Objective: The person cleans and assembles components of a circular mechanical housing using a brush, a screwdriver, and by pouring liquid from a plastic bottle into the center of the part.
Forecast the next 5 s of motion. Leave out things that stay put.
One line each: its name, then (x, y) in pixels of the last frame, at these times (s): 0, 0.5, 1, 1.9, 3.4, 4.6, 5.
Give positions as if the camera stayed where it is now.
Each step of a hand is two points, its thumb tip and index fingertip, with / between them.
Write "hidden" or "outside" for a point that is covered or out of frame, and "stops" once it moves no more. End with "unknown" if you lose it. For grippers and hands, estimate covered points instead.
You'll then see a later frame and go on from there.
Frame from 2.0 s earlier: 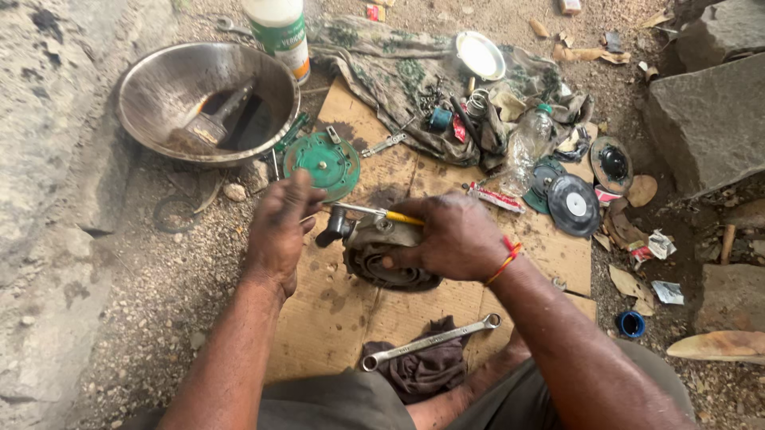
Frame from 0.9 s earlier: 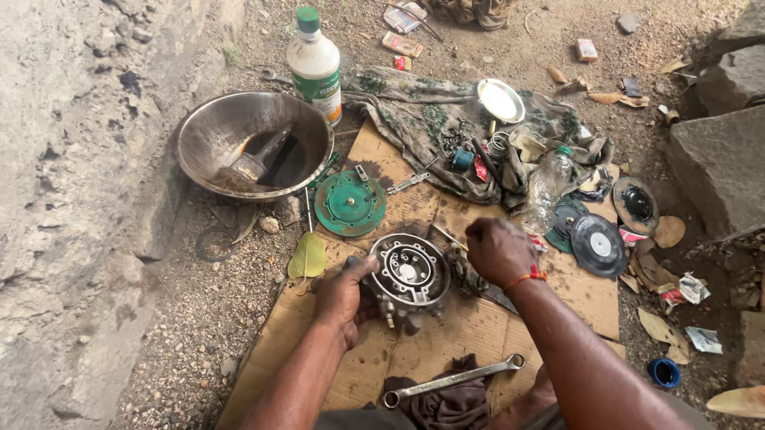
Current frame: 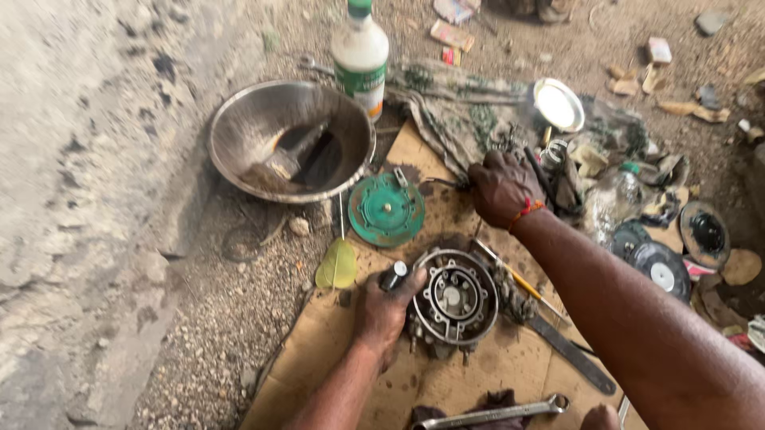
circular metal housing: (453, 299) (453, 295) (449, 292) (426, 283) (435, 286) (454, 249) (466, 261)
L-shaped hex key: hidden hidden hidden (476, 321) (467, 321) (489, 290) (484, 295)
left hand: (423, 273)/(413, 275) (424, 270)/(412, 273) (425, 278)/(416, 280) (382, 262)/(390, 263) (398, 276)/(388, 278) (411, 264)/(384, 228) (434, 280)/(409, 239)
right hand: (474, 185)/(475, 179) (490, 194)/(493, 189) (520, 177)/(515, 175) (488, 338)/(493, 338) (472, 331)/(472, 331) (515, 296)/(513, 290) (494, 310)/(496, 309)

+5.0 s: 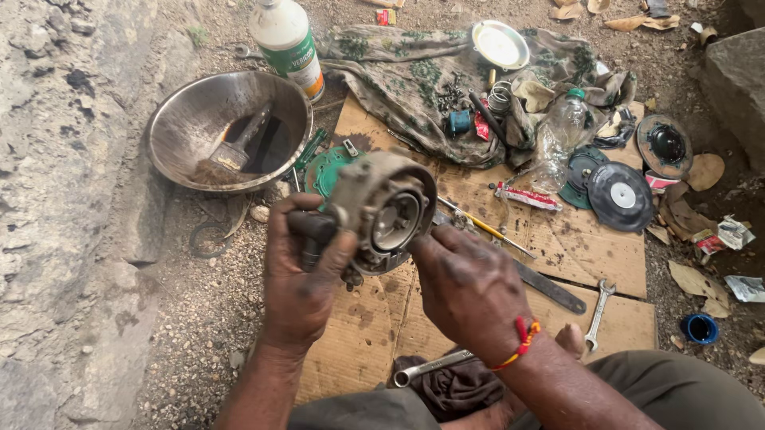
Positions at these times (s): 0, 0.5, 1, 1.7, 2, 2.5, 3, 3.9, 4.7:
circular metal housing: (380, 215) (360, 230) (368, 251) (371, 244) (366, 241) (365, 266) (368, 267) (368, 269) (363, 259)
yellow-handled screwdriver tool: (484, 227) (484, 227) (484, 227) (484, 227) (484, 227) (484, 227) (484, 227) (484, 227) (506, 165)
L-shaped hex key: (409, 245) (411, 252) (405, 248) (397, 244) (394, 243) (401, 252) hidden hidden (459, 288)
small dirty rag scrap: (467, 239) (467, 239) (467, 239) (467, 239) (467, 239) (467, 239) (467, 239) hidden (472, 222)
left hand: (348, 239)/(324, 205) (325, 219)/(312, 208) (317, 236)/(329, 234) (373, 246)/(359, 215) (358, 225)/(353, 209) (354, 236)/(353, 215) (355, 237)/(353, 218) (352, 240)/(358, 219) (349, 236)/(353, 214)
right hand: (421, 257)/(424, 256) (426, 254)/(427, 260) (424, 259)/(413, 245) (396, 272)/(390, 258) (418, 257)/(404, 242) (424, 245)/(425, 242) (398, 269)/(409, 271) (449, 239)/(449, 236) (504, 189)/(510, 189)

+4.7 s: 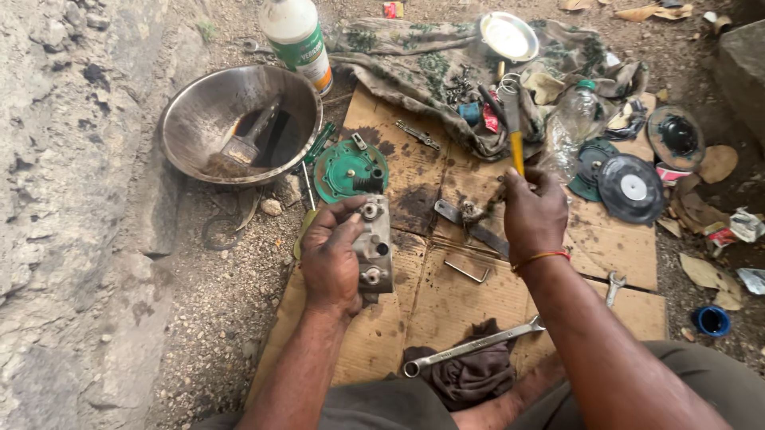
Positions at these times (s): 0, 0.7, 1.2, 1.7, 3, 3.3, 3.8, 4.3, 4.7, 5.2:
circular metal housing: (373, 245) (374, 244) (371, 241) (371, 240) (379, 239) (374, 220) (374, 226) (373, 229) (386, 215) (378, 228)
yellow-handled screwdriver tool: (516, 149) (534, 114) hidden hidden (428, 214) (438, 224) (429, 218) (443, 238) (387, 287) (399, 252)
small dirty rag scrap: (480, 209) (498, 219) stops
left hand: (359, 222)/(362, 201) (358, 221)/(363, 200) (355, 216)/(359, 197) (354, 214)/(359, 197) (363, 218)/(373, 205) (362, 207)/(366, 189) (356, 206)/(363, 187) (357, 206)/(362, 188) (386, 208)/(399, 202) (364, 202)/(373, 187)
right hand: (513, 176)/(518, 176) (504, 161)/(513, 141) (423, 221)/(434, 205) (392, 249)/(397, 246) (395, 236)/(404, 229) (396, 230)/(398, 224) (401, 218)/(403, 213) (401, 227)/(403, 223) (392, 245)/(390, 239) (396, 238)/(403, 234)

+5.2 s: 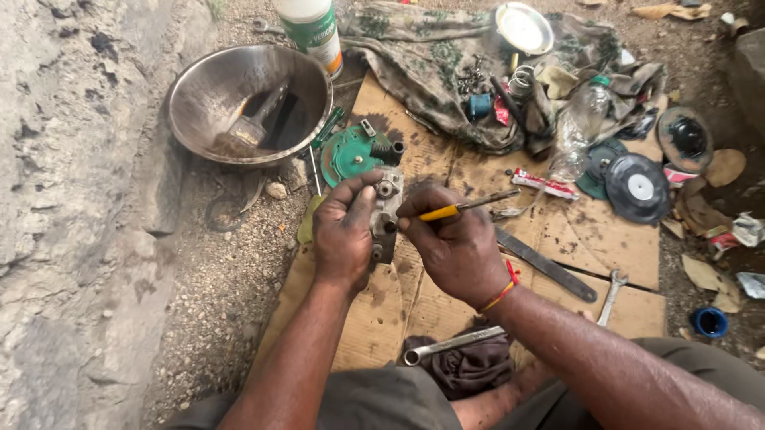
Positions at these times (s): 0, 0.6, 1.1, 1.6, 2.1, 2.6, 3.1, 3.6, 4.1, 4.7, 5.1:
circular metal housing: (384, 215) (394, 219) (417, 205) (406, 213) (400, 205) (407, 210) (410, 212) (414, 214) (412, 208) (412, 208) (401, 202)
yellow-handled screwdriver tool: (442, 213) (449, 210) (484, 171) (450, 182) (473, 185) (435, 224) (433, 251) (463, 196) (478, 179) (472, 199) (507, 163)
left hand: (370, 187)/(381, 172) (384, 198)/(397, 188) (437, 263)/(385, 161) (421, 238)/(407, 174) (416, 232)/(390, 163) (405, 230)/(412, 170) (405, 240)/(418, 174) (416, 248)/(420, 173) (417, 235)/(409, 165) (411, 243)/(414, 174) (413, 232)/(389, 170)
right hand: (403, 224)/(411, 220) (408, 230)/(412, 222) (440, 185)/(443, 181) (423, 211)/(424, 202) (425, 199)/(429, 197) (416, 228)/(418, 221) (419, 246)/(410, 235) (432, 211)/(439, 206) (430, 197)/(434, 192) (430, 214)/(434, 207) (458, 191)/(464, 185)

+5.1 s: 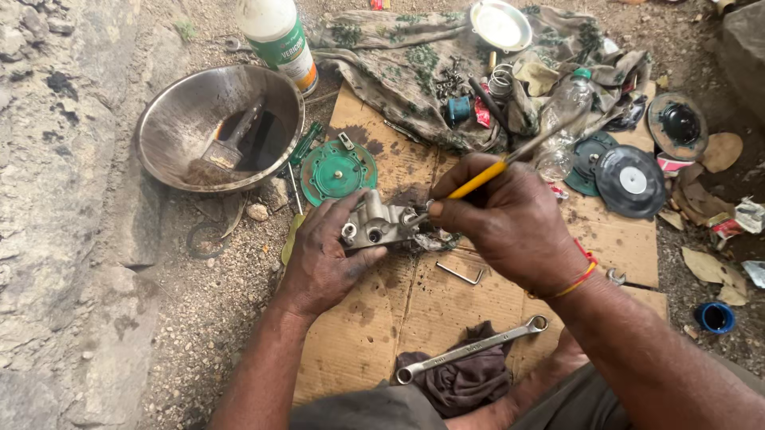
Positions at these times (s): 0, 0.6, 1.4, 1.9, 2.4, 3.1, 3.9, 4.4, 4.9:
yellow-handled screwdriver tool: (480, 179) (441, 216) (421, 288) (419, 282) (411, 229) (432, 213) (432, 207) (420, 201) (422, 218)
left hand: (393, 254)/(366, 191) (394, 249)/(366, 209) (389, 251)/(368, 209) (388, 246)/(374, 202) (402, 257)/(378, 208) (409, 265)/(388, 224) (403, 264)/(381, 221) (394, 247)/(354, 235) (404, 271)/(378, 186)
right hand: (433, 212)/(438, 205) (402, 235)/(406, 229) (397, 272)/(394, 265) (393, 272)/(392, 264) (388, 244)/(391, 235) (401, 233)/(416, 228) (399, 225)/(413, 223) (392, 229)/(403, 221) (406, 242)/(403, 235)

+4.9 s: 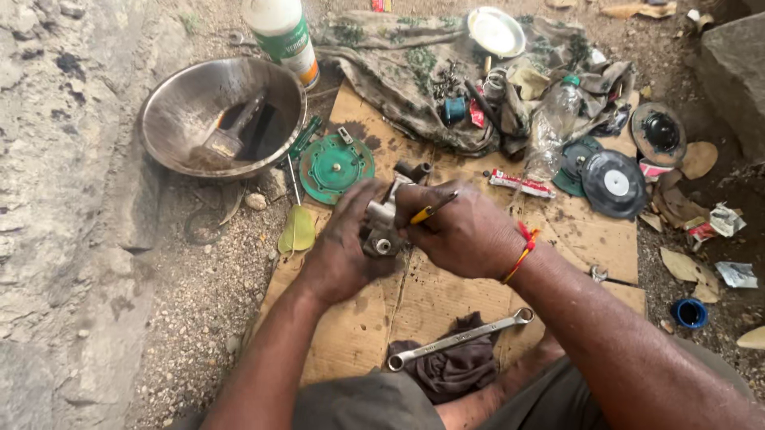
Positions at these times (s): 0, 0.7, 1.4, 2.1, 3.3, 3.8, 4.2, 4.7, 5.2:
yellow-handled screwdriver tool: (424, 213) (466, 192) (447, 240) (432, 234) (473, 187) (461, 199) (430, 220) (474, 189) (467, 192)
left hand: (403, 265)/(381, 181) (408, 250)/(382, 202) (413, 244)/(380, 206) (410, 248)/(384, 208) (419, 257)/(392, 221) (418, 256)/(390, 223) (413, 257)/(401, 223) (417, 255)/(386, 220) (413, 254)/(381, 222)
right hand: (408, 235)/(406, 228) (427, 216)/(429, 205) (419, 238)/(413, 231) (408, 234)/(416, 229) (429, 215)/(435, 213) (424, 219)/(431, 217) (413, 232)/(418, 225) (422, 211)/(432, 206) (418, 212)/(429, 214)

